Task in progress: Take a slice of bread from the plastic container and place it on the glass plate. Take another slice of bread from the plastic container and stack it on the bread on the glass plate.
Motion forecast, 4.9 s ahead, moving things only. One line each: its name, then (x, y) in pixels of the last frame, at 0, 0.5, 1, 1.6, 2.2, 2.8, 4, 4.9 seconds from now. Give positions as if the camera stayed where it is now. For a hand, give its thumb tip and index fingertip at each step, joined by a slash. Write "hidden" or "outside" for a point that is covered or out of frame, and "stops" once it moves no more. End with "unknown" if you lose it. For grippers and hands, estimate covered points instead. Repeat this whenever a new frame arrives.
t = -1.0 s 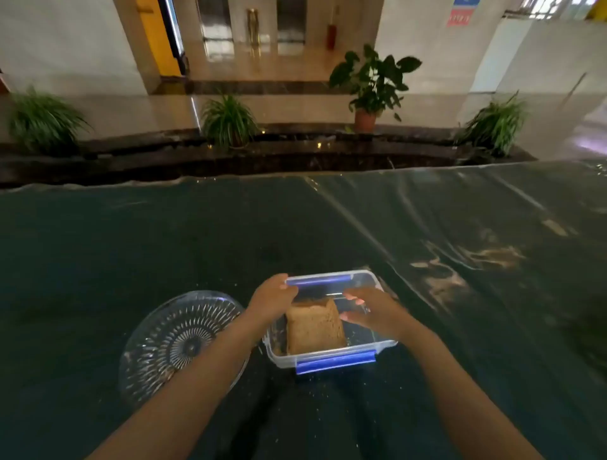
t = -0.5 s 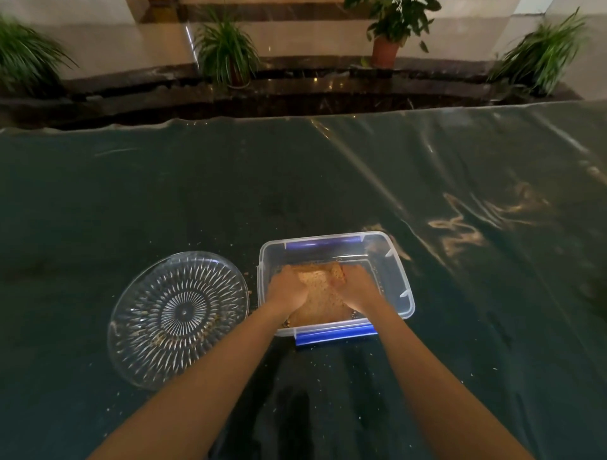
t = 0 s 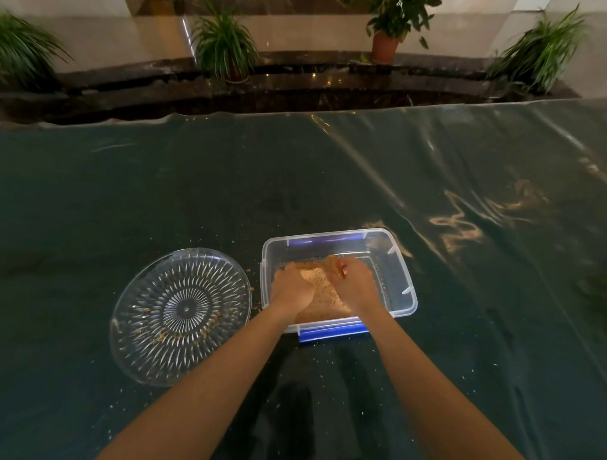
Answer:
slice of brown bread: (320, 290) (313, 267) (212, 254) (180, 286) (184, 286) (177, 273) stops
stack of brown bread slices: hidden (312, 295) (312, 295) (312, 295) (312, 295) (312, 295) (323, 282) (174, 291)
left hand: (307, 275)/(299, 265) (287, 247)/(284, 232) (179, 227)/(179, 211) (158, 266)/(156, 259) (158, 260)/(157, 251) (254, 240)/(258, 232) (304, 256)/(302, 253) (148, 286)/(152, 269)
right hand: (329, 266)/(334, 268) (319, 232)/(326, 221) (230, 220)/(241, 208) (194, 259)/(205, 260) (195, 261)/(217, 242) (287, 233)/(297, 223) (337, 250)/(338, 257) (192, 256)/(204, 260)

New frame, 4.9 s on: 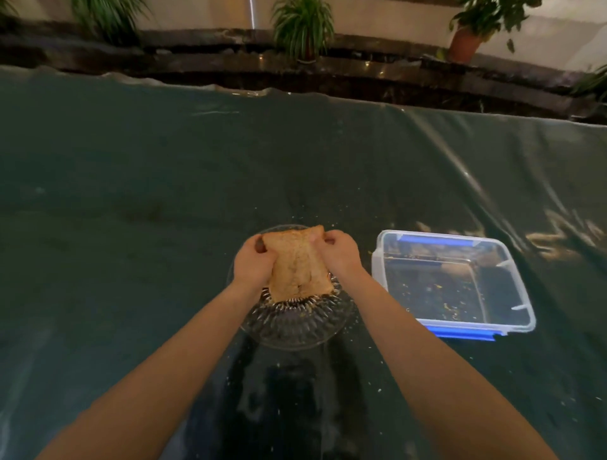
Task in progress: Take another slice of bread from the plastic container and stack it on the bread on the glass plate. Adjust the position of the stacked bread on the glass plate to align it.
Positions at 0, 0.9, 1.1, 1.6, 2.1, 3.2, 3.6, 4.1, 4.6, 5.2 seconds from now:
stack of brown bread slices: (298, 264) (292, 261) (292, 261) (292, 255) (292, 268) (293, 283) (294, 293) (292, 294) (295, 304) (295, 301)
left hand: (272, 254)/(271, 238) (277, 256)/(272, 245) (281, 254)/(281, 251) (281, 253)/(268, 237) (282, 263)/(265, 244) (279, 285)/(268, 265) (278, 292)/(263, 267) (280, 297)/(265, 271) (276, 306)/(268, 281) (280, 299)/(268, 275)
right hand: (314, 233)/(317, 239) (309, 258)/(323, 250) (304, 255)/(312, 252) (302, 252)/(317, 243) (305, 262)/(319, 252) (308, 280)/(320, 266) (310, 286)/(324, 272) (311, 295)/(318, 275) (317, 298)/(323, 285) (311, 292)/(324, 278)

